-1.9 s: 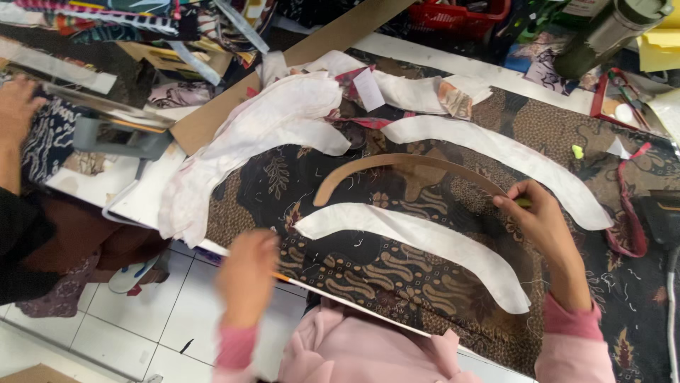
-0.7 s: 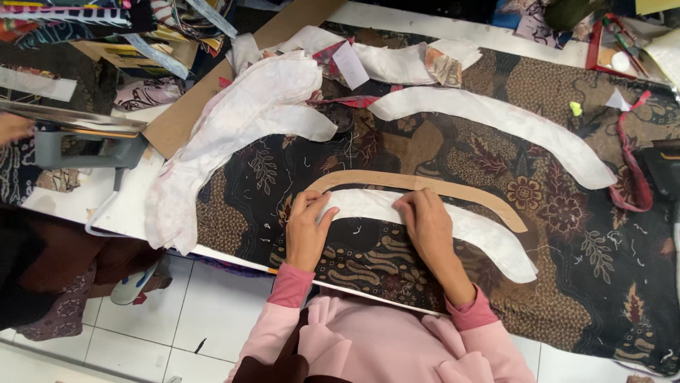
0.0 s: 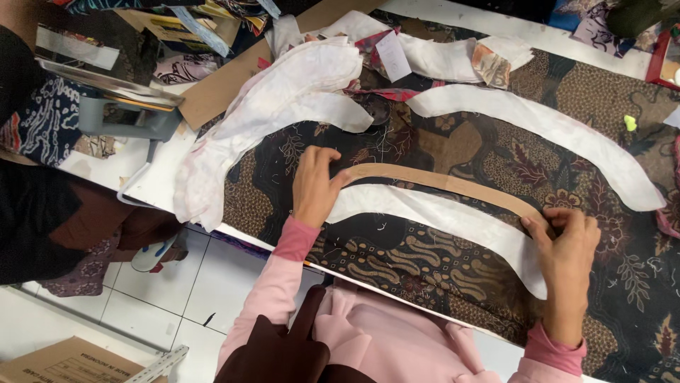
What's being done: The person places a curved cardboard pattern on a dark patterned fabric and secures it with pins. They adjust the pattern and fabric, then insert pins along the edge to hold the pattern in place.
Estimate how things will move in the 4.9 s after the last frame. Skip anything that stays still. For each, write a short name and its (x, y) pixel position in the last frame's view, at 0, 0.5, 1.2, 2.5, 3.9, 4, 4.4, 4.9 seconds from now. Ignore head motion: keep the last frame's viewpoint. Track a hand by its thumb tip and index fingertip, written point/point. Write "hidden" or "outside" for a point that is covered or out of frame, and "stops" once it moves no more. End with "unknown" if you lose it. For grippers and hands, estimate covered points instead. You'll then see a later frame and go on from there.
curved cardboard pattern: (446, 182) (463, 189) (466, 198) (448, 227) (452, 228) (451, 226) (444, 228) (438, 228)
curved white fabric strip: (446, 215) (453, 221) (455, 234) (455, 234) (455, 234) (455, 234) (443, 238) (437, 238)
left hand: (348, 175)/(338, 161) (332, 230)/(305, 189) (366, 178)/(369, 172) (450, 287)/(454, 231) (443, 280)/(428, 216) (444, 280)/(429, 215) (436, 273)/(415, 209) (379, 202)/(382, 182)
right hand: (526, 219)/(554, 215) (481, 239)/(497, 216) (565, 244)/(572, 243) (651, 328)/outside (524, 304)/(543, 289) (559, 298)/(565, 276) (520, 271)/(530, 256) (518, 275)/(541, 260)

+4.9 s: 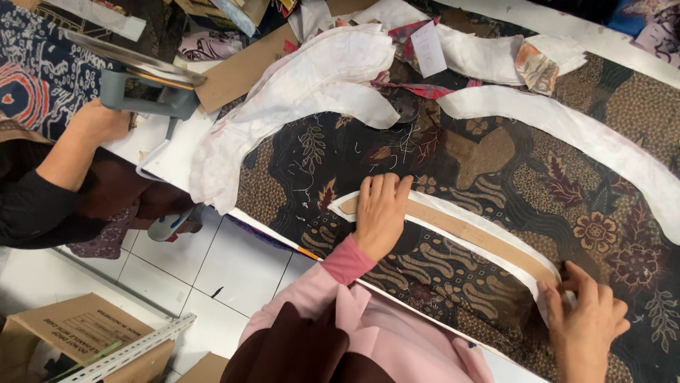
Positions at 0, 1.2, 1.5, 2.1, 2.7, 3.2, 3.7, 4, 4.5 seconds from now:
curved cardboard pattern: (463, 231) (475, 227) (471, 226) (471, 226) (479, 228) (488, 232) stops
curved white fabric strip: (461, 243) (473, 239) (475, 212) (471, 239) (481, 248) stops
left hand: (403, 200)/(408, 180) (402, 180)/(406, 152) (455, 281)/(451, 216) (459, 283)/(456, 216) (467, 284)/(466, 217) unknown
right hand: (544, 289)/(572, 277) (579, 254)/(589, 239) (504, 286)/(530, 263) (500, 291)/(527, 271) (514, 297)/(565, 286) (601, 320)/(611, 317) (589, 310)/(594, 313) (590, 308)/(596, 312) (587, 310)/(601, 318)

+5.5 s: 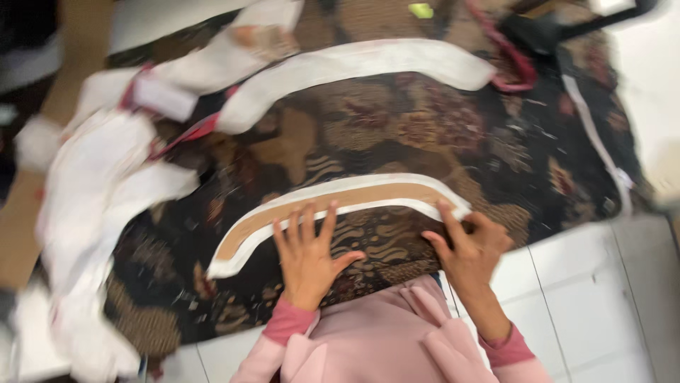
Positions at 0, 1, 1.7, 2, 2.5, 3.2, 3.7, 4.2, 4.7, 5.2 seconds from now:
curved cardboard pattern: (331, 200) (348, 206) (348, 207) (336, 208) (332, 210) (337, 208) (337, 205) (335, 204) (329, 208) (321, 207)
round dark metal weight: (195, 160) (195, 160) (195, 160) (195, 160) (195, 160) (195, 160) (195, 160) (195, 160) (195, 160) (259, 158)
yellow tailor's chalk: hidden hidden hidden hidden hidden hidden hidden (493, 162) (406, 170) (406, 170)
left hand: (366, 256)/(333, 203) (354, 270)/(309, 214) (353, 269)/(308, 214) (352, 262)/(309, 211) (355, 268)/(323, 209) (360, 269)/(333, 206) (361, 267)/(334, 206) (362, 265)/(332, 202) (362, 265)/(328, 203) (356, 261)/(322, 201)
right hand: (426, 236)/(445, 205) (453, 235)/(461, 210) (446, 240)/(456, 216) (439, 240)/(450, 219) (430, 236)/(443, 210) (437, 236)/(450, 211) (461, 222)/(463, 207) (486, 160)/(481, 157) (236, 173)/(202, 139) (271, 184)/(254, 139)

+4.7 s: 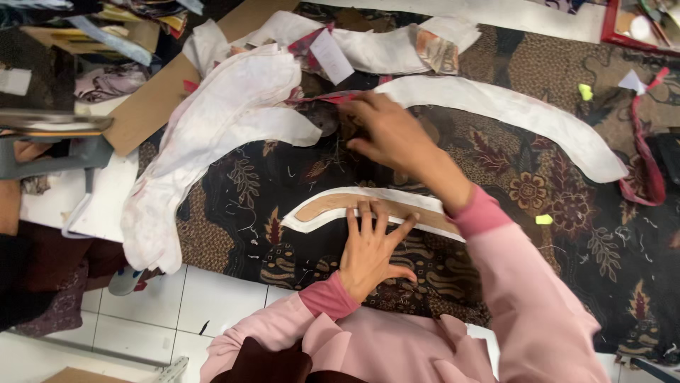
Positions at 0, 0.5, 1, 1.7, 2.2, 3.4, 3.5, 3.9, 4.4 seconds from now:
curved cardboard pattern: (409, 213) (401, 209) (400, 207) (407, 208) (408, 206) (446, 220) stops
round dark metal weight: (323, 118) (378, 141) (428, 209) stops
yellow tailor's chalk: (544, 219) (544, 219) (544, 219) (533, 212) (542, 206) (289, 207) (286, 207) (277, 207) (266, 207)
left hand: (416, 278)/(413, 208) (410, 272)/(407, 204) (413, 274)/(400, 203) (407, 274)/(368, 200) (401, 266)/(367, 200) (390, 262)/(353, 205) (390, 261)/(346, 205) (389, 258)/(339, 204) (386, 257)/(333, 207)
right hand: (352, 144)/(344, 103) (377, 168)/(385, 122) (417, 227)/(442, 191) (524, 205)/(533, 192) (553, 216)/(552, 209) (333, 199)/(324, 189) (327, 200)/(318, 190) (322, 198)/(313, 189) (313, 202)/(306, 194)

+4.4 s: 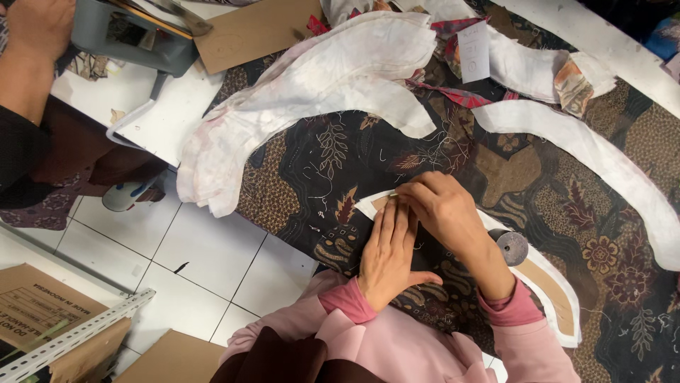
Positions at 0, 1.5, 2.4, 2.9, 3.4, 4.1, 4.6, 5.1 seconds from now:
curved cardboard pattern: (529, 269) (538, 268) (540, 271) (539, 271) (549, 275) (551, 279) (465, 227) (474, 230)
yellow tailor's chalk: (393, 194) (380, 198) hidden hidden hidden hidden hidden hidden
left hand: (440, 280)/(408, 210) (441, 275)/(407, 215) (439, 275)/(415, 211) (444, 273)/(423, 212) (448, 272)/(426, 207) (449, 278)/(439, 212) (451, 278)/(444, 210) (452, 276)/(445, 211)
right hand: (404, 200)/(402, 190) (392, 204)/(386, 194) (405, 203)/(401, 192) (427, 207)/(423, 193) (445, 214)/(448, 203) (457, 223)/(460, 212) (477, 233)/(480, 226) (489, 234)/(492, 226)

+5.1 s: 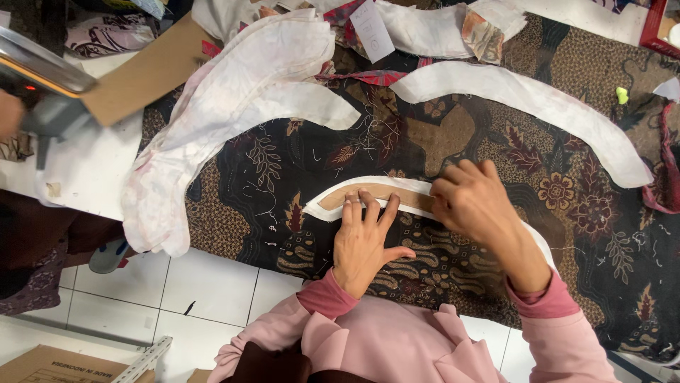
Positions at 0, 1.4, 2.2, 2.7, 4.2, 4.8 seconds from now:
curved cardboard pattern: (423, 202) (490, 228) (437, 212) (435, 211) (400, 199) (486, 231)
yellow tailor's chalk: hidden hidden hidden hidden (381, 179) (319, 201)
left hand: (414, 252)/(390, 191) (364, 201)/(381, 197) (353, 209)/(375, 198) (349, 210)/(374, 198) (360, 226)/(359, 196) (383, 239)/(359, 210)
right hand: (437, 202)/(438, 193) (397, 211)/(392, 200) (360, 216)/(351, 207) (348, 226)/(344, 216) (390, 187)/(388, 177) (330, 201)/(322, 191)

